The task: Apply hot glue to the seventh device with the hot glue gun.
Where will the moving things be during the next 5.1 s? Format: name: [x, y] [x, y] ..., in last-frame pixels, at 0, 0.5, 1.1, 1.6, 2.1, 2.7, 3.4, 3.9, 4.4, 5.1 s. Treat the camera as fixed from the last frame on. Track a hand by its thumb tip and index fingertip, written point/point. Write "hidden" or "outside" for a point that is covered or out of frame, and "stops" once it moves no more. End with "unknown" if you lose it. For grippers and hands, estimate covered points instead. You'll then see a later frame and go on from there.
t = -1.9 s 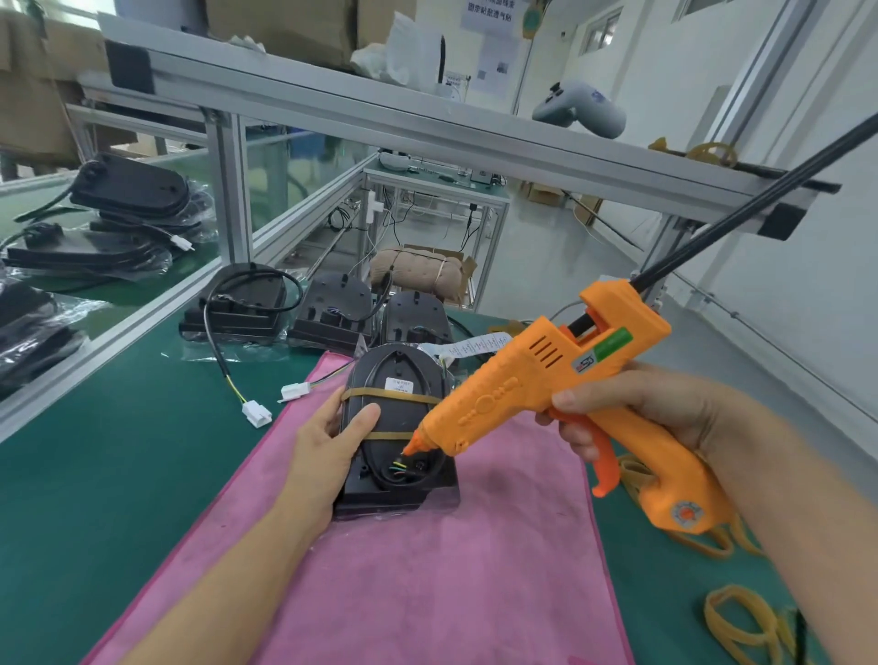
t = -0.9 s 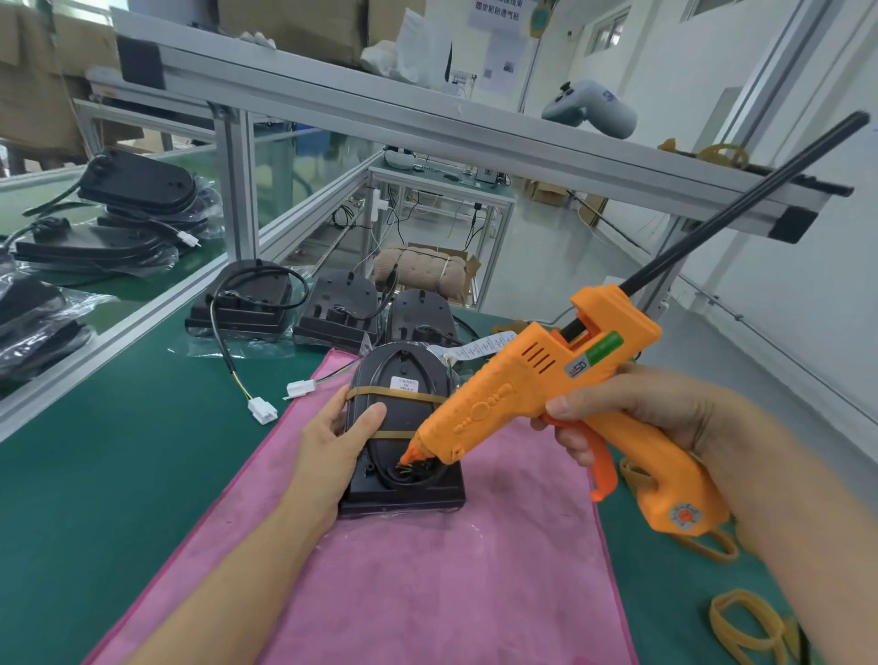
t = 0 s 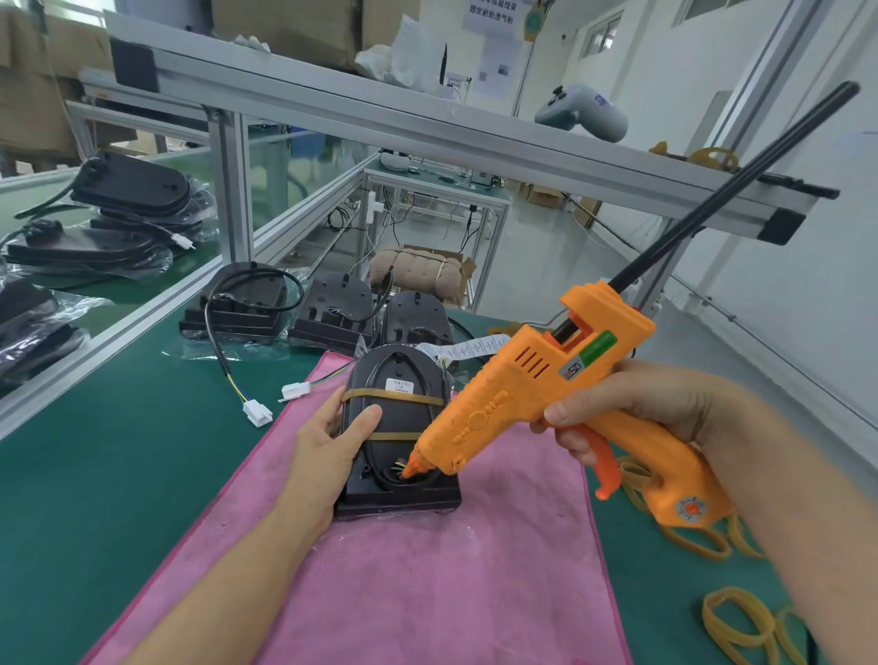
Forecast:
orange hot glue gun: [569, 377] [560, 373] [570, 375] [565, 376] [565, 378] [567, 380] [572, 384] [596, 388] [525, 427] [514, 439]
black device with two rubber bands and white label: [398, 428] [396, 428] [397, 428] [397, 427] [397, 427] [397, 429] [396, 427] [388, 423] [384, 411] [379, 392]
left hand: [379, 408]/[377, 382] [379, 409]/[377, 384] [377, 408]/[373, 380] [377, 409]/[375, 381] [377, 408]/[377, 381] [378, 409]/[375, 383] [377, 408]/[375, 382] [359, 411]/[356, 385] [361, 402]/[359, 377] [357, 379]/[345, 351]
right hand: [541, 419]/[521, 416] [533, 416]/[512, 411] [541, 412]/[523, 413] [540, 411]/[520, 411] [540, 418]/[518, 415] [544, 420]/[518, 416] [546, 417]/[525, 418] [585, 398]/[562, 418] [508, 416]/[496, 450] [409, 377]/[424, 355]

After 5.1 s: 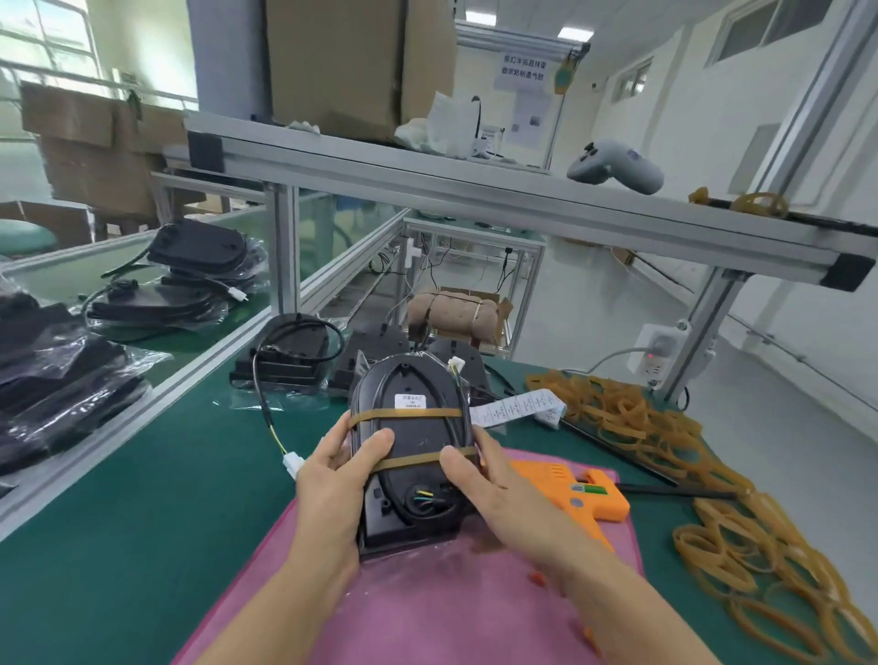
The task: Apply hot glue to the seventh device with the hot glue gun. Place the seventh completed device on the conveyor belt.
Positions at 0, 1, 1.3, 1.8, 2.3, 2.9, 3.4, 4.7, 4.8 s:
black device with two rubber bands and white label: [413, 450] outside outside outside outside outside outside hidden hidden
black device with loose cable and white plug: [288, 352] [288, 352] [288, 352] [288, 352] [288, 352] [290, 348] [290, 353] [427, 457] [431, 481]
left hand: [391, 437]/[380, 408] outside outside outside [108, 315]/[56, 274] [288, 346]/[266, 354] [257, 349]/[262, 343] [424, 459]/[429, 471] [430, 482]/[435, 495]
right hand: [442, 439]/[458, 411] outside outside outside [212, 355]/[236, 333] [257, 463]/[269, 427] [274, 452]/[269, 426] [460, 580]/[456, 596] [479, 580]/[498, 616]

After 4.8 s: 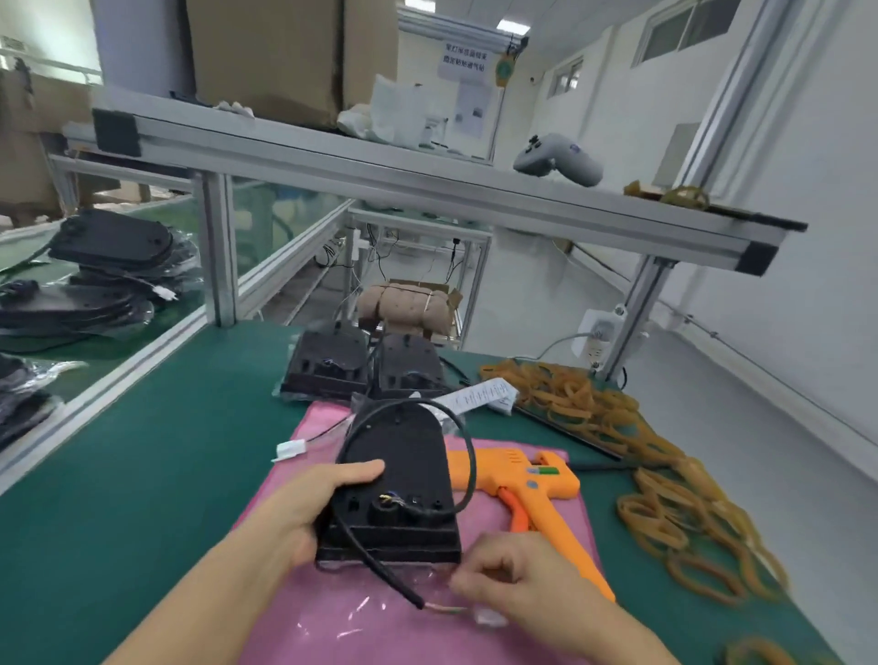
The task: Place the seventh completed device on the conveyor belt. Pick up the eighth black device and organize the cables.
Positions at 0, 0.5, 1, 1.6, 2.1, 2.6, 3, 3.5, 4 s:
orange hot glue gun: [521, 483] [520, 482] [547, 473] [555, 476] stops
black device with loose cable and white plug: [394, 480] [379, 498] [402, 488] [413, 503] [412, 502] [414, 502] [410, 504] [410, 505] [403, 505]
left hand: [394, 482]/[399, 495] [371, 499]/[367, 483] [392, 484]/[383, 468] [420, 489]/[385, 453] [423, 510]/[376, 442] [446, 503]/[440, 480] [451, 525]/[439, 493] [457, 540]/[441, 473] [334, 434]/[342, 409]
right hand: [447, 575]/[468, 608] [521, 529]/[527, 464] [560, 510]/[564, 466] [462, 513]/[463, 526] [430, 487]/[435, 472] [430, 493]/[441, 458] [424, 488]/[433, 469] [432, 493]/[437, 446] [432, 438]/[412, 420]

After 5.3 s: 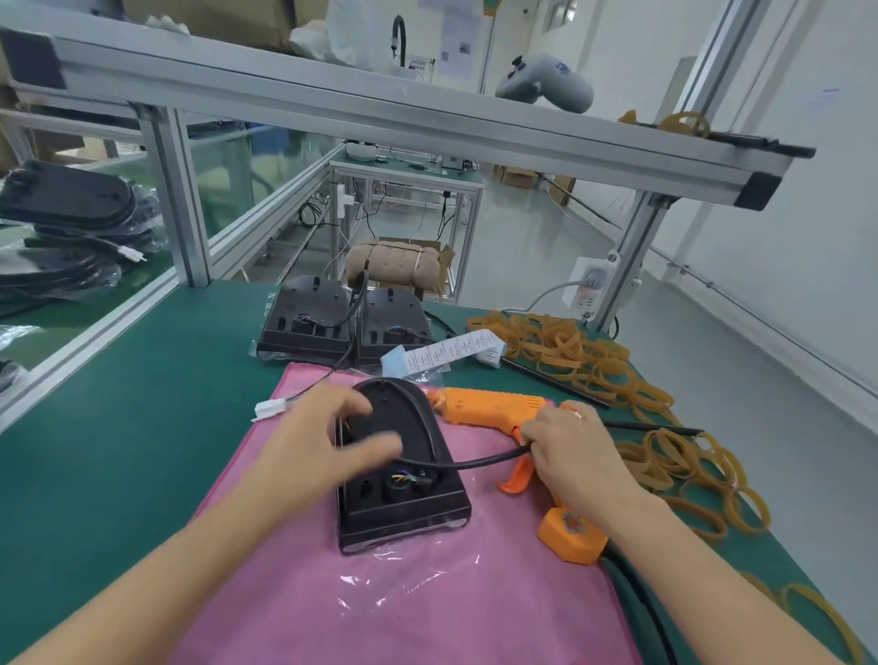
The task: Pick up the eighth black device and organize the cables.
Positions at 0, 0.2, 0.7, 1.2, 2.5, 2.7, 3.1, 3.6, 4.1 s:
tan rubber band: hidden hidden hidden hidden hidden hidden hidden [590, 376] [480, 377]
left hand: [400, 445]/[377, 415] [379, 530]/[387, 466] [359, 514]/[379, 444] [362, 522]/[366, 494] [447, 476]/[447, 400] [442, 480]/[454, 407] [445, 478]/[449, 405] [447, 475]/[451, 406] [454, 368]/[465, 322]
right hand: [536, 425]/[517, 440] [496, 458]/[475, 460] [427, 476]/[407, 478] [426, 518]/[407, 522] [486, 402]/[467, 389] [583, 389]/[572, 397] [628, 374]/[648, 389] [592, 367]/[596, 378] [471, 352]/[476, 367]

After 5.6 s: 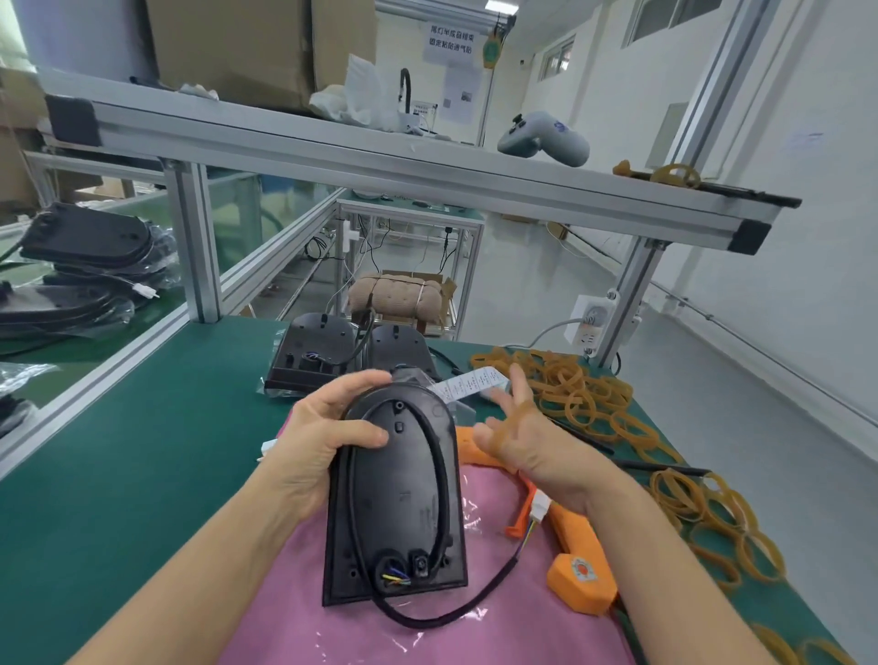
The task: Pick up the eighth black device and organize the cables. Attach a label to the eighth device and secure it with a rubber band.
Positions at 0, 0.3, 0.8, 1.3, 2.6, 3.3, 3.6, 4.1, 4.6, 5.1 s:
tan rubber band: [497, 436] [442, 409] [442, 383] [360, 435] [380, 468] [387, 460] [385, 455] [379, 466] [393, 451] [393, 451]
left hand: [384, 449]/[395, 383] [399, 448]/[415, 386] [444, 402]/[426, 400] [305, 410]/[307, 388] [403, 500]/[400, 429] [346, 451]/[361, 415] [338, 448]/[333, 456] [330, 475]/[329, 473] [381, 479]/[385, 469] [385, 476]/[383, 474]
right hand: [456, 429]/[501, 368] [403, 442]/[401, 358] [397, 453]/[416, 419] [398, 470]/[398, 405] [412, 477]/[413, 410] [410, 452]/[415, 410] [410, 436]/[415, 408] [402, 430]/[401, 410] [536, 420]/[530, 424] [617, 474]/[615, 486]

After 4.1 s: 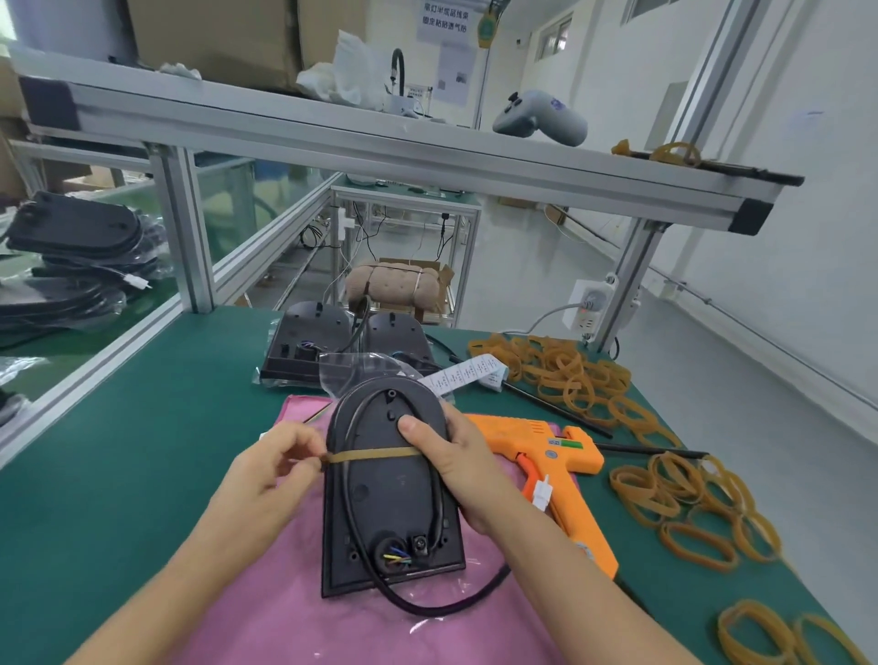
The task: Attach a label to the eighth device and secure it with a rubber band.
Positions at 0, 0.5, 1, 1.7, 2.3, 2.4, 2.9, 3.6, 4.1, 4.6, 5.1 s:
black device with loose cable and white plug: [391, 483] [388, 473] [387, 476] [398, 496] [398, 496] [385, 502] [383, 484] [389, 482] [398, 418] [376, 412] [402, 476]
tan rubber band: [376, 454] [390, 439] stops
tan rubber band: hidden hidden hidden [438, 430] [474, 424] [465, 464] [501, 520] hidden hidden [499, 435] hidden
left hand: [327, 464]/[326, 462] [379, 467]/[383, 457] [383, 464]/[381, 462] [433, 451]/[463, 453] [458, 438]/[457, 439] [436, 461]/[441, 447] [367, 481]/[358, 507] [371, 490]/[360, 506] [381, 464]/[350, 404] [347, 448]/[356, 405] [384, 484]/[392, 483]
right hand: [398, 418]/[398, 398] [534, 406]/[528, 410] [616, 458]/[613, 470] [442, 420]/[443, 442] [427, 411]/[392, 398] [413, 470]/[400, 461] [478, 518]/[490, 543] [423, 456]/[444, 488] [438, 438]/[448, 409] [462, 430]/[462, 446] [445, 400]/[461, 432]

